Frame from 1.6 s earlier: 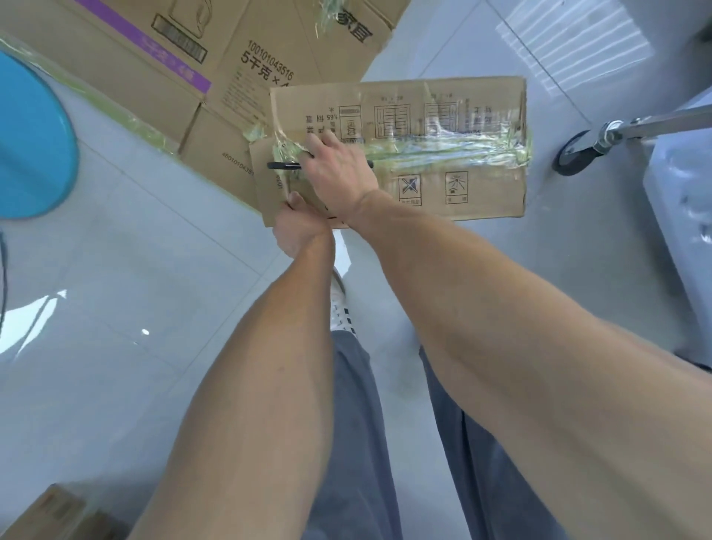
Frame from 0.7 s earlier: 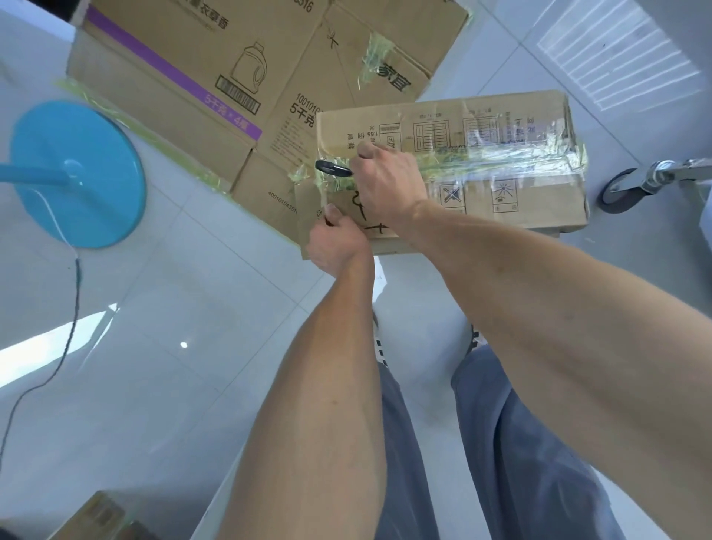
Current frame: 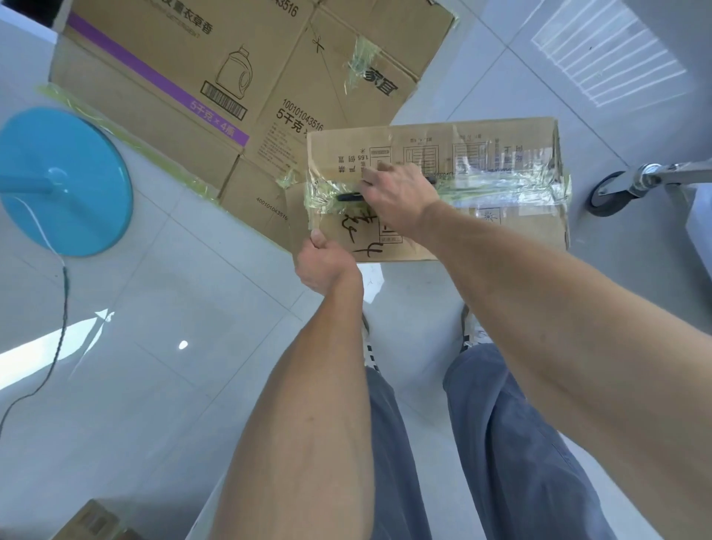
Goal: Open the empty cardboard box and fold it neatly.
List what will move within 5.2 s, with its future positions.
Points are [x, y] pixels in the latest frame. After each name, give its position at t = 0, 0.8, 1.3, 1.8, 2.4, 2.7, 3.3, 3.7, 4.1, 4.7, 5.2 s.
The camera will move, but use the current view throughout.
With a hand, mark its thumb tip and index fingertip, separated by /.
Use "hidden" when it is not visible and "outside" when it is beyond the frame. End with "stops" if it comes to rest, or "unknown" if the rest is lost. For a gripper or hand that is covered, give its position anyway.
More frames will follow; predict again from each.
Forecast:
small CLEAR cardboard box: [436, 190] [422, 242] [424, 224] [426, 223] [438, 229] [435, 223] [435, 223] [435, 223] [435, 223] [436, 219] [449, 217]
black-handled scissors: [358, 196] [488, 251] [501, 229] [547, 239] [609, 248] [529, 249] [449, 254] [450, 272] [468, 285] [550, 249] [558, 253]
left hand: [307, 234]/[323, 247] [346, 279]/[323, 264] [463, 297]/[459, 222] [436, 296]/[435, 230] [451, 263]/[435, 233] [468, 262]/[478, 280] [417, 254]/[427, 251] [442, 268]/[448, 265] [453, 294]/[472, 280] [460, 219]/[509, 168] [465, 219]/[516, 173]
right hand: [377, 191]/[370, 189] [508, 248]/[506, 258] [523, 229]/[517, 229] [565, 229]/[547, 231] [597, 263]/[613, 248] [543, 230]/[558, 234] [495, 246]/[488, 255] [468, 280]/[471, 280] [469, 285]/[476, 274] [550, 280]/[557, 271] [542, 270]/[558, 263]

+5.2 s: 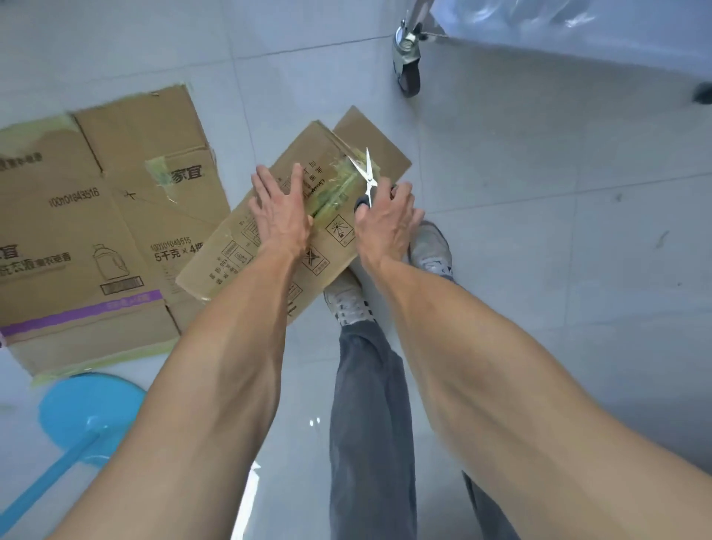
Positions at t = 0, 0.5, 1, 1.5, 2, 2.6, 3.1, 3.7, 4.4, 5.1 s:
small CLEAR cardboard box: [298, 223] [291, 231] [290, 231] [288, 227] [294, 236] [305, 254] [317, 254] [312, 250] [309, 247] [302, 249]
black-handled scissors: [370, 184] [379, 197] [357, 173] [401, 195] [408, 194] [425, 209] [444, 211] [405, 197] [391, 192] [400, 221]
left hand: [300, 221]/[292, 162] [299, 217]/[285, 167] [301, 219]/[284, 180] [296, 216]/[295, 201] [373, 236]/[320, 210] [370, 245]/[344, 237] [364, 260]/[354, 254] [358, 257]/[350, 253] [353, 262]/[347, 252] [275, 298]/[248, 281]
right hand: [372, 206]/[379, 188] [389, 224]/[391, 213] [378, 197]/[369, 181] [395, 213]/[410, 205] [430, 220]/[421, 205] [447, 225]/[437, 216] [477, 232]/[457, 208] [442, 211]/[416, 190] [424, 204]/[408, 199] [398, 235]/[419, 214]

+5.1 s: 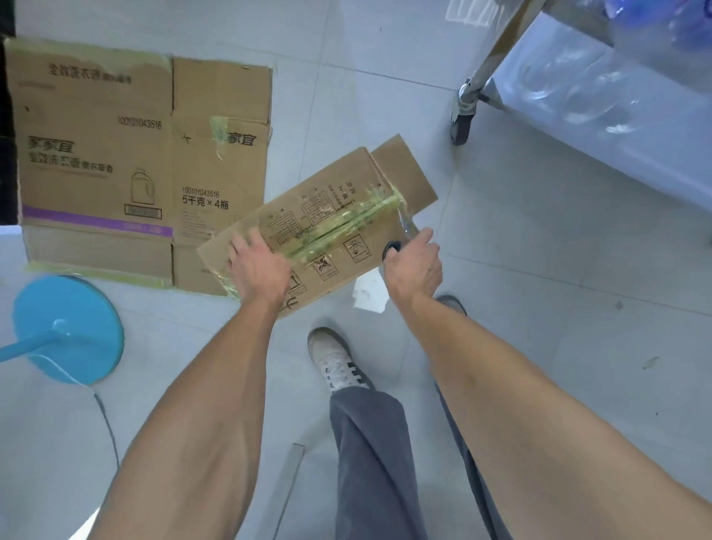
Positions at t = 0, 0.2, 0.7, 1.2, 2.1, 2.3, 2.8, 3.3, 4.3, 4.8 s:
small CLEAR cardboard box: [311, 232] [322, 237] [302, 225] [158, 193] [208, 222] [210, 220] [225, 230] [224, 237] [214, 239] [207, 234]
black-handled scissors: [405, 236] [378, 263] [355, 241] [221, 177] [333, 222] [317, 244] [307, 260] [296, 236] [285, 217] [305, 231]
left hand: [270, 260]/[254, 237] [245, 245]/[229, 219] [223, 235]/[214, 238] [182, 275]/[185, 289] [241, 237]/[232, 195] [245, 235]/[253, 185] [250, 242]/[252, 190] [237, 218]/[231, 182] [229, 228]/[220, 192] [210, 208]/[204, 210]
right hand: [399, 247]/[424, 236] [373, 269]/[385, 271] [340, 252]/[349, 245] [225, 190]/[227, 185] [338, 241]/[346, 230] [318, 261]/[326, 249] [303, 280]/[314, 267] [298, 257]/[305, 235] [296, 243]/[295, 224] [309, 259]/[311, 240]

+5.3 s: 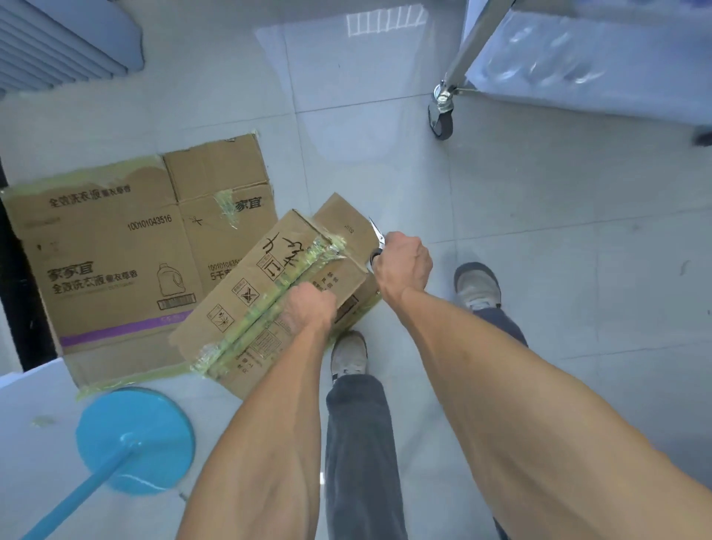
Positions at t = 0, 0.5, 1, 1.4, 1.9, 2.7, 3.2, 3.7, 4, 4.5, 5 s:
small CLEAR cardboard box: [273, 303] [258, 301] [279, 312] [271, 319] [275, 317] [279, 322] [276, 327] [289, 307] [299, 310] [346, 307] [346, 307]
black-handled scissors: [378, 245] [383, 254] [377, 250] [383, 261] [389, 271] [396, 282] [387, 295] [390, 264] [365, 242] [299, 183] [284, 12]
left hand: [318, 301]/[324, 307] [325, 293]/[295, 274] [320, 295]/[310, 291] [314, 307]/[306, 306] [327, 303]/[321, 312] [314, 315]/[323, 324] [311, 323]/[319, 332] [316, 309]/[306, 308] [329, 291]/[338, 289] [267, 215]/[279, 227] outside
right hand: [396, 253]/[389, 253] [415, 254]/[404, 256] [402, 248]/[390, 251] [414, 261]/[397, 254] [432, 277]/[404, 268] [435, 295]/[408, 285] [415, 294]/[389, 286] [411, 271]/[408, 273] [380, 253]/[386, 262] [309, 193]/[307, 207] outside/[281, 3]

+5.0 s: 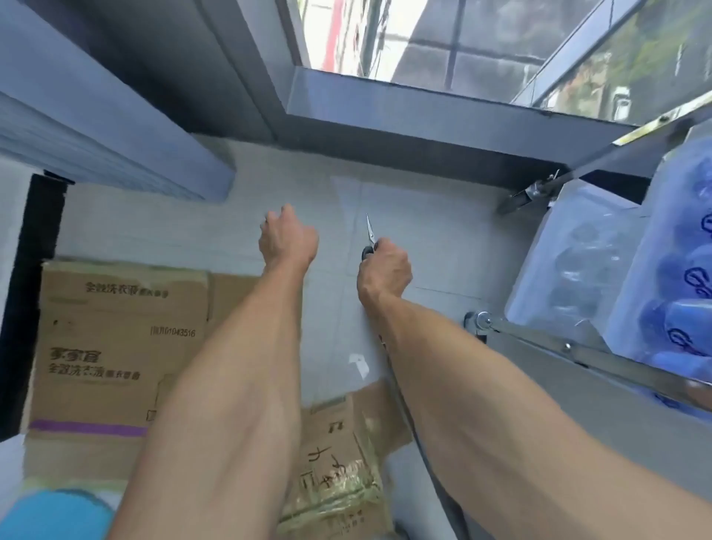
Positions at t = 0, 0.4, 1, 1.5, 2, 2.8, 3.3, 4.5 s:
small CLEAR cardboard box: [334, 473] [334, 473] [334, 473] [334, 473] [334, 473] [312, 433] [253, 480] [303, 351]
black-handled scissors: [372, 239] [388, 186] [402, 131] [409, 125] [415, 123] [415, 123] [415, 123] hidden
left hand: [299, 228]/[288, 213] [343, 165]/[342, 151] [340, 141]/[336, 109] [338, 146]/[335, 115] [257, 234]/[242, 204] outside outside [301, 504]/[274, 477]
right hand: [382, 257]/[375, 258] [397, 193]/[394, 192] [423, 135]/[411, 129] [410, 142]/[405, 127] [343, 254]/[338, 251] [297, 536]/[288, 521] outside [328, 472]/[295, 429]

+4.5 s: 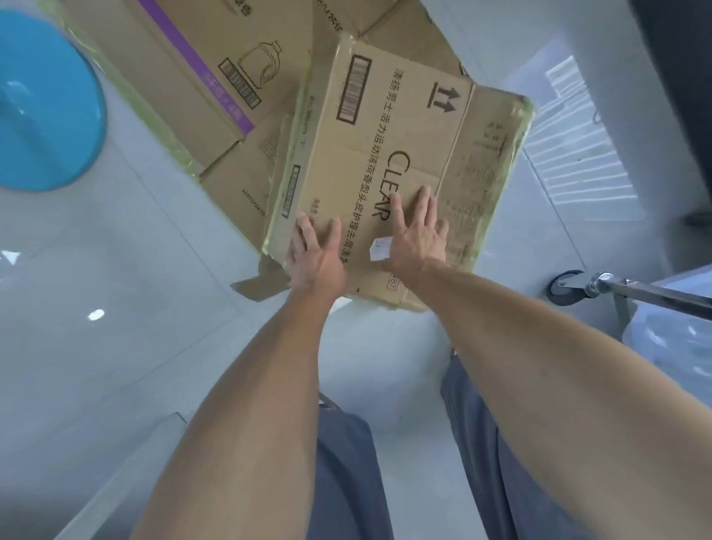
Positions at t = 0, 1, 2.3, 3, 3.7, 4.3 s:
small CLEAR cardboard box: [389, 173] [361, 171] [310, 159] [274, 96] [309, 157] [284, 119]
left hand: [334, 263]/[332, 218] [346, 277]/[325, 295] [133, 107]/[123, 101] outside [222, 37]/outside [231, 38]/[228, 4]
right hand: [387, 260]/[401, 193] [388, 263]/[416, 239] [370, 97]/[369, 82] [310, 129]/[329, 119] [310, 149]/[340, 152] [336, 155]/[340, 192]

